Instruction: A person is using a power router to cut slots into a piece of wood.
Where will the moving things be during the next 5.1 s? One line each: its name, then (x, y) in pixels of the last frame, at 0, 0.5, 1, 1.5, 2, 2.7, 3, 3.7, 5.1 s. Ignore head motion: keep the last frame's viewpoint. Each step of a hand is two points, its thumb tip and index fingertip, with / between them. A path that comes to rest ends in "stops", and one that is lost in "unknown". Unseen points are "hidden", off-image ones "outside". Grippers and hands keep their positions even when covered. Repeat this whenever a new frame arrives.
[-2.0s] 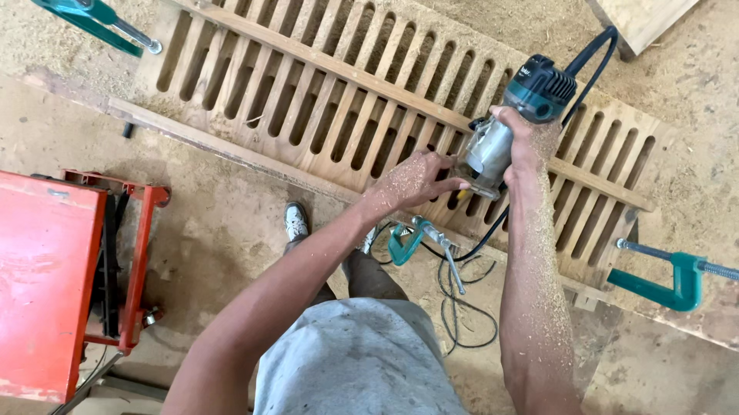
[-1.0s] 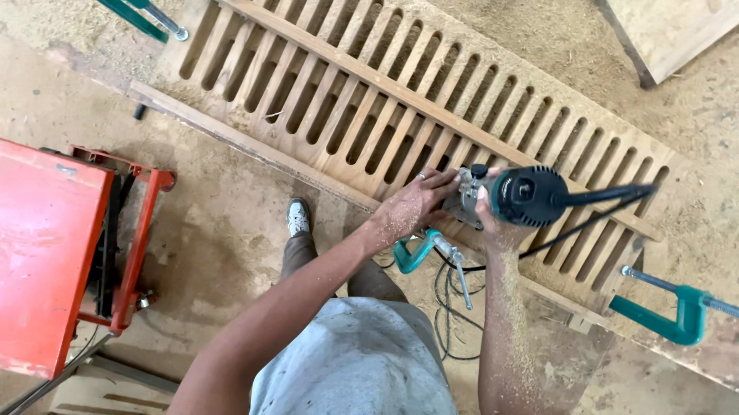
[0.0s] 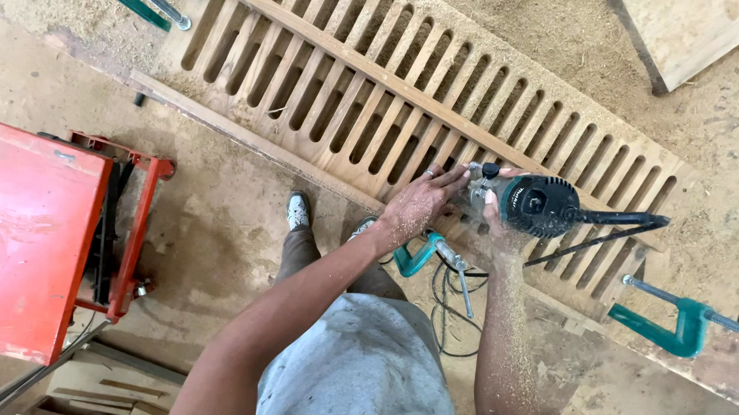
teal and black corded trim router: (520, 203) (526, 191) (528, 187) (532, 192) (521, 204) (503, 230) (510, 216) (512, 212) (517, 208)
left hand: (450, 211)/(462, 183) (456, 201)/(471, 171) (464, 201)/(475, 166) (468, 202)/(480, 170) (442, 205)/(470, 181) (431, 227)/(456, 208) (416, 241)/(459, 246) (430, 220)/(461, 189) (415, 245)/(460, 241)
right hand: (480, 186)/(502, 174) (492, 172)/(521, 157) (491, 173)/(518, 161) (494, 177)/(531, 162) (485, 193)/(517, 179) (467, 225)/(496, 207) (472, 213)/(508, 188) (475, 208)/(511, 188) (484, 202)/(519, 183)

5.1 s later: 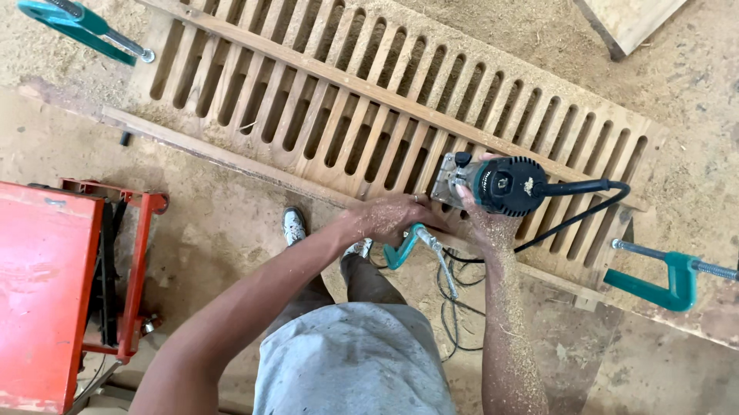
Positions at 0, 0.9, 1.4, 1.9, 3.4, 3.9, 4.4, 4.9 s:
teal and black corded trim router: (490, 184) (479, 213) (486, 196) (488, 193) (478, 218) (473, 218) (478, 206) (490, 174)
left hand: (399, 237)/(442, 227) (402, 232)/(439, 173) (400, 238)/(430, 210) (403, 235)/(412, 222) (401, 233)/(437, 178) (403, 235)/(434, 176) (404, 237)/(437, 171) (401, 236)/(437, 171)
right hand: (456, 183)/(485, 160) (439, 212)/(467, 186) (448, 197)/(473, 172) (448, 195)/(474, 174) (431, 217)/(468, 192) (429, 213)/(465, 190) (435, 201)/(470, 178) (449, 176)/(476, 152)

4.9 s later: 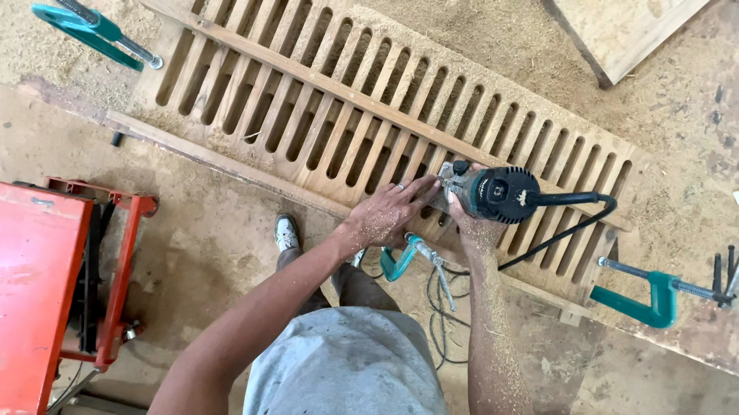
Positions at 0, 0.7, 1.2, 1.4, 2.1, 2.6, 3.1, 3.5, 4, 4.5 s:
teal and black corded trim router: (488, 193) (495, 180) (498, 184) (498, 182) (487, 197) (475, 236) (470, 232) (477, 211) (491, 184) (487, 200)
left hand: (399, 249)/(437, 187) (403, 248)/(439, 180) (402, 247)/(443, 181) (401, 243)/(442, 180) (396, 250)/(428, 199) (400, 252)/(441, 192) (401, 245)/(437, 193) (425, 216)/(440, 181) (437, 197)/(447, 171) (437, 211)/(451, 181)
right hand: (449, 192)/(476, 171) (449, 176)/(488, 151) (451, 178)/(489, 153) (454, 178)/(503, 152) (448, 193)/(483, 171) (443, 226)/(477, 204) (436, 233)/(484, 207) (448, 198)/(480, 181) (458, 180)/(485, 161) (459, 186)/(477, 172)

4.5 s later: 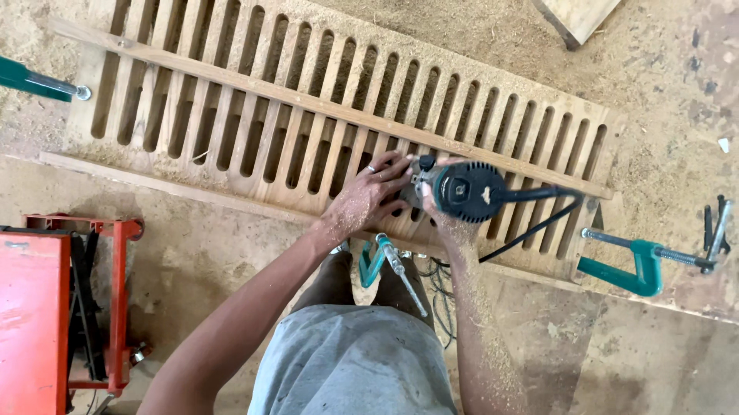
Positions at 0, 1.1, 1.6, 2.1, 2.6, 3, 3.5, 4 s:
teal and black corded trim router: (456, 190) (468, 152) (467, 133) (485, 142) (486, 155) (483, 186) (472, 208) (479, 198)
left hand: (407, 207)/(417, 174) (416, 206)/(416, 166) (423, 198)/(418, 166) (443, 212)/(435, 179) (440, 221)/(435, 180) (426, 229)/(432, 185) (417, 228)/(429, 184) (421, 216)/(429, 175)
right hand: (425, 180)/(441, 163) (432, 140)/(454, 121) (430, 130)/(442, 122) (451, 138)/(460, 130) (455, 145)/(463, 132) (440, 173)/(462, 159) (433, 180)/(454, 166) (438, 189)/(459, 173)

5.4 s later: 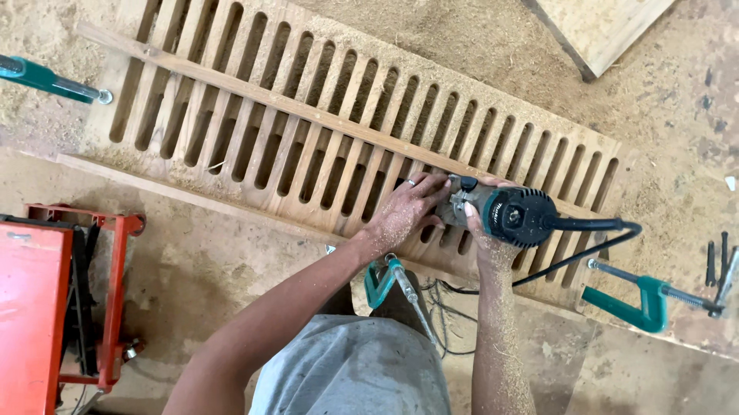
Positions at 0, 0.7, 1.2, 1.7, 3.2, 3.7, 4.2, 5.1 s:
teal and black corded trim router: (500, 212) (494, 225) (480, 254) (487, 244) (478, 265) (473, 262) (479, 248) (495, 214)
left hand: (441, 227)/(450, 188) (439, 225)/(452, 205) (422, 230)/(442, 203) (431, 260)/(442, 258) (420, 235)/(435, 218) (420, 234)/(435, 217) (420, 247)/(435, 206) (434, 219)/(444, 195)
right hand: (461, 202)/(494, 186) (459, 216)/(482, 201) (447, 243)/(471, 231) (451, 224)/(479, 216) (446, 247)/(468, 242) (428, 248)/(462, 236) (436, 233)/(472, 219) (453, 201)/(489, 187)

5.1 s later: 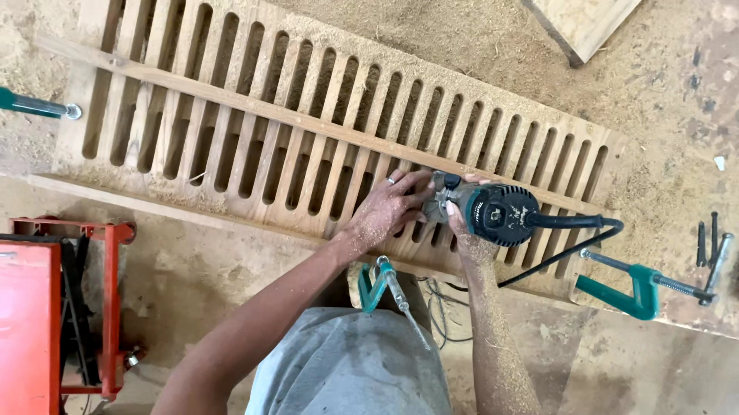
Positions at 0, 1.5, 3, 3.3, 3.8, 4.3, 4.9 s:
teal and black corded trim router: (485, 211) (465, 262) (478, 233) (472, 249) (493, 198) (492, 179) (492, 167)
left hand: (425, 219)/(433, 193) (410, 247)/(426, 219) (421, 241)/(433, 209) (412, 255)/(428, 216) (427, 241)/(439, 197) (427, 238)/(436, 198) (440, 234)/(439, 201)
right hand: (442, 201)/(477, 185) (419, 250)/(458, 236) (444, 232)/(464, 210) (438, 235)/(469, 219) (458, 187)/(475, 175) (456, 165)/(475, 154) (444, 156)/(473, 148)

